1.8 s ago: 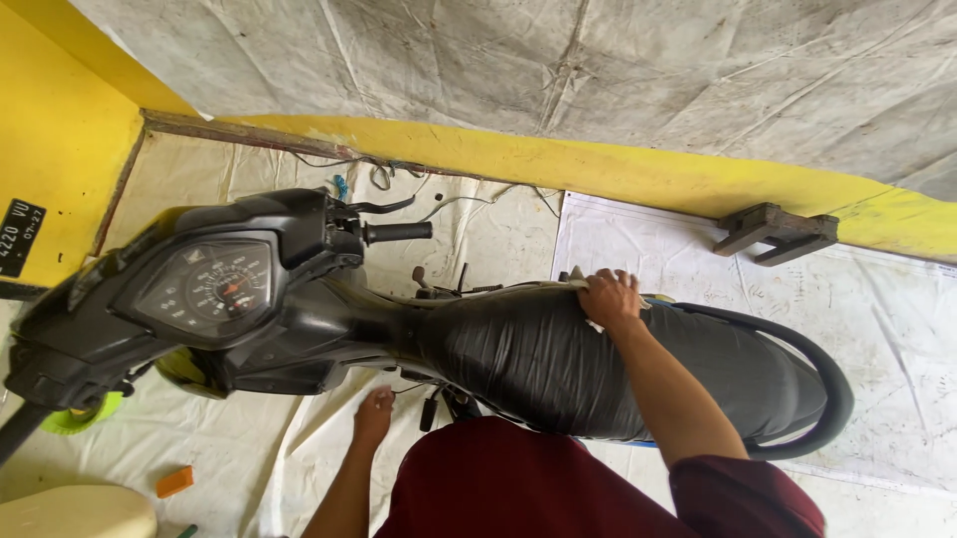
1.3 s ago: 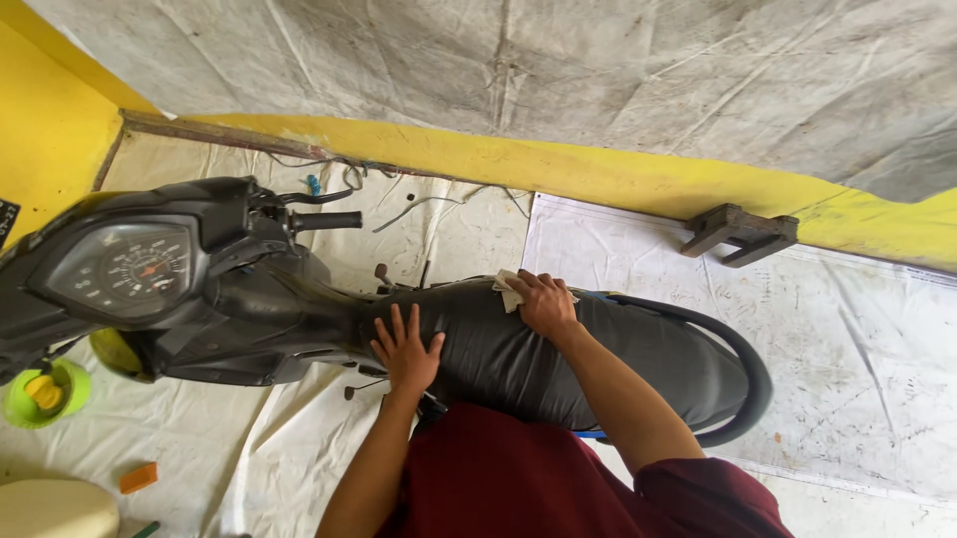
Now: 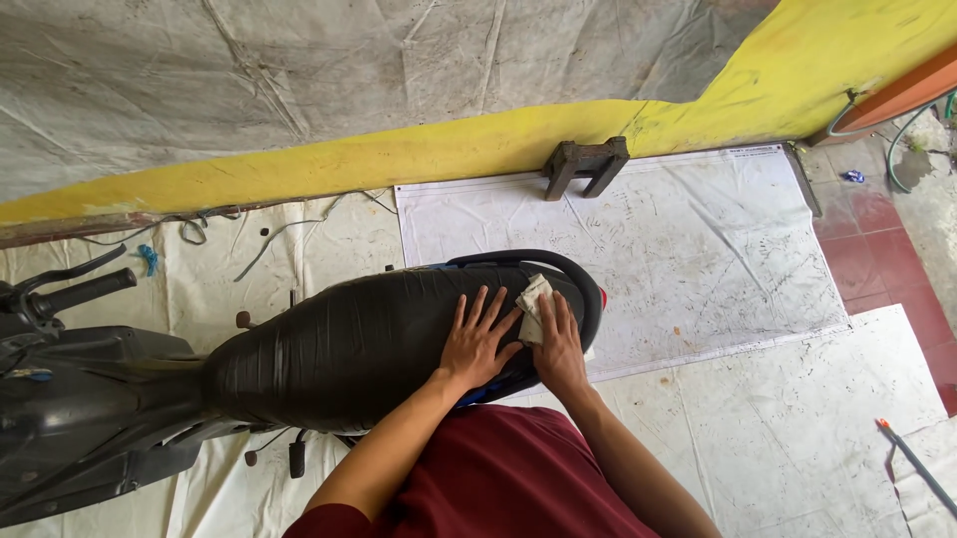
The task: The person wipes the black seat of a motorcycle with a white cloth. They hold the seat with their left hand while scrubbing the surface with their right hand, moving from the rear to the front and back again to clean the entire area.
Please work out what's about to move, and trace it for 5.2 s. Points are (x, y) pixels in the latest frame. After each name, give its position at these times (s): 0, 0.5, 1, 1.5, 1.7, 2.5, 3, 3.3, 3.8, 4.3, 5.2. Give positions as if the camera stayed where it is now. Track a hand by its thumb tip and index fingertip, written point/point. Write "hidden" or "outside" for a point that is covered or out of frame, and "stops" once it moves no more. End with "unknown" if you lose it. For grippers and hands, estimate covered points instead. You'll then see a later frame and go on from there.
white cloth: (535, 306) (512, 292) (497, 276) (490, 287) (441, 286) (409, 291) (224, 382) (243, 391) (251, 375) (229, 359) (386, 284)
left hand: (521, 346)/(521, 306) (479, 321)/(466, 287) (331, 339)/(300, 311) (285, 342)/(257, 319) (283, 354)/(260, 322) (266, 367)/(250, 328) (159, 350)/(217, 338) (191, 361)/(231, 353) (250, 363)/(248, 354) (268, 354)/(230, 331) (425, 312)/(427, 286)
right hand: (540, 341)/(543, 294) (528, 319)/(509, 278) (490, 290)/(482, 253) (495, 305)/(487, 266) (444, 302)/(432, 264) (407, 307)/(399, 267) (222, 346)/(217, 367) (222, 369)/(247, 367) (261, 368)/(274, 355) (425, 291)/(434, 262) (447, 288)/(452, 264)

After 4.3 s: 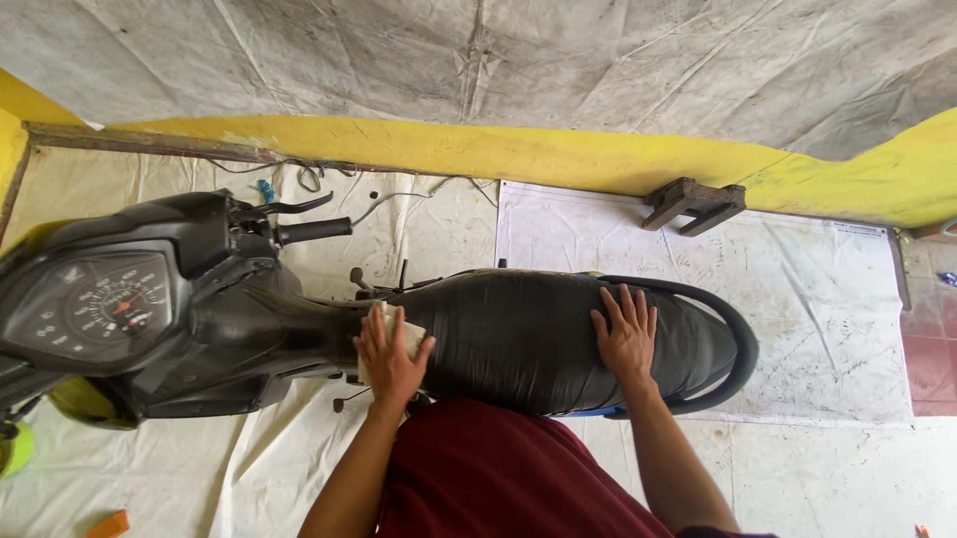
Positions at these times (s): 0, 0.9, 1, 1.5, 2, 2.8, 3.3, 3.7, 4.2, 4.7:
white cloth: (392, 333) (554, 298) (560, 313) (544, 317) (569, 332) (674, 330) (683, 317) (654, 329) (583, 305) (519, 278)
left hand: (427, 337)/(398, 307) (583, 334)/(594, 310) (582, 365)/(595, 342) (556, 349)/(533, 312) (575, 353)/(574, 331) (546, 325)/(527, 296) (414, 304)/(392, 300) (397, 305)/(367, 302) (394, 325)/(357, 313) (378, 333)/(355, 314)
right hand: (595, 315)/(608, 289) (614, 317)/(619, 295) (615, 317)/(621, 294) (616, 317)/(622, 294) (618, 322)/(625, 296) (680, 333)/(688, 316) (682, 328)/(690, 311) (667, 345)/(662, 319) (598, 319)/(595, 295) (526, 278)/(528, 280)

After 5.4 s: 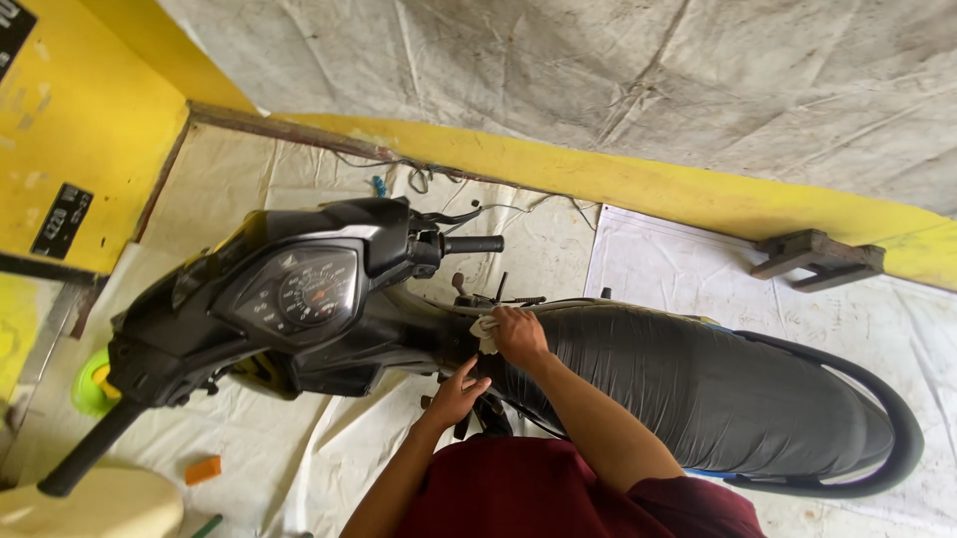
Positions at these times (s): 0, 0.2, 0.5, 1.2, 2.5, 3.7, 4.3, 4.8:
white cloth: (487, 332) (466, 361) (478, 379) (562, 421) (847, 422) (777, 374) (525, 359) (797, 384)
left hand: (488, 382)/(473, 356) (478, 378)/(468, 363) (475, 376)/(469, 367) (547, 394)/(536, 392) (673, 367)/(659, 331) (505, 356)/(463, 325) (499, 354)/(459, 324) (550, 366)/(512, 334)
right hand: (494, 325)/(495, 317) (477, 359)/(473, 345) (487, 395)/(481, 377) (567, 414)/(544, 403) (837, 436)/(864, 416) (769, 373)/(791, 379) (525, 376)/(523, 351) (791, 402)/(806, 380)

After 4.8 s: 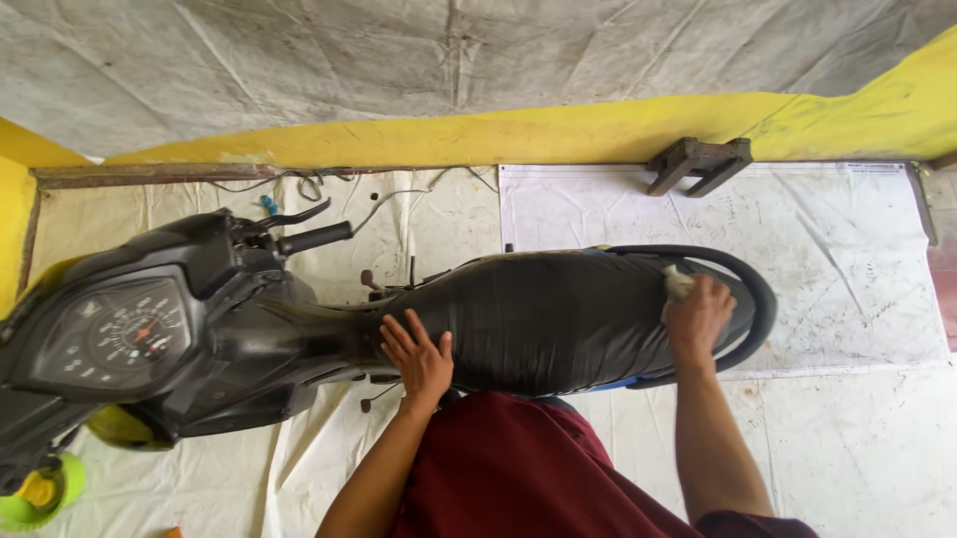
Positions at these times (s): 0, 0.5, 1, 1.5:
white cloth: (677, 285) (749, 319) (630, 309) (597, 308)
black motorcycle seat: (565, 321) (565, 330) (387, 281) (206, 310)
left hand: (448, 332)/(404, 311) (655, 381)/(617, 297) (445, 375)/(342, 346) (234, 405)/(152, 435)
right hand: (677, 303)/(684, 279) (762, 303)/(765, 293) (671, 277)/(667, 244) (596, 307)/(616, 275)

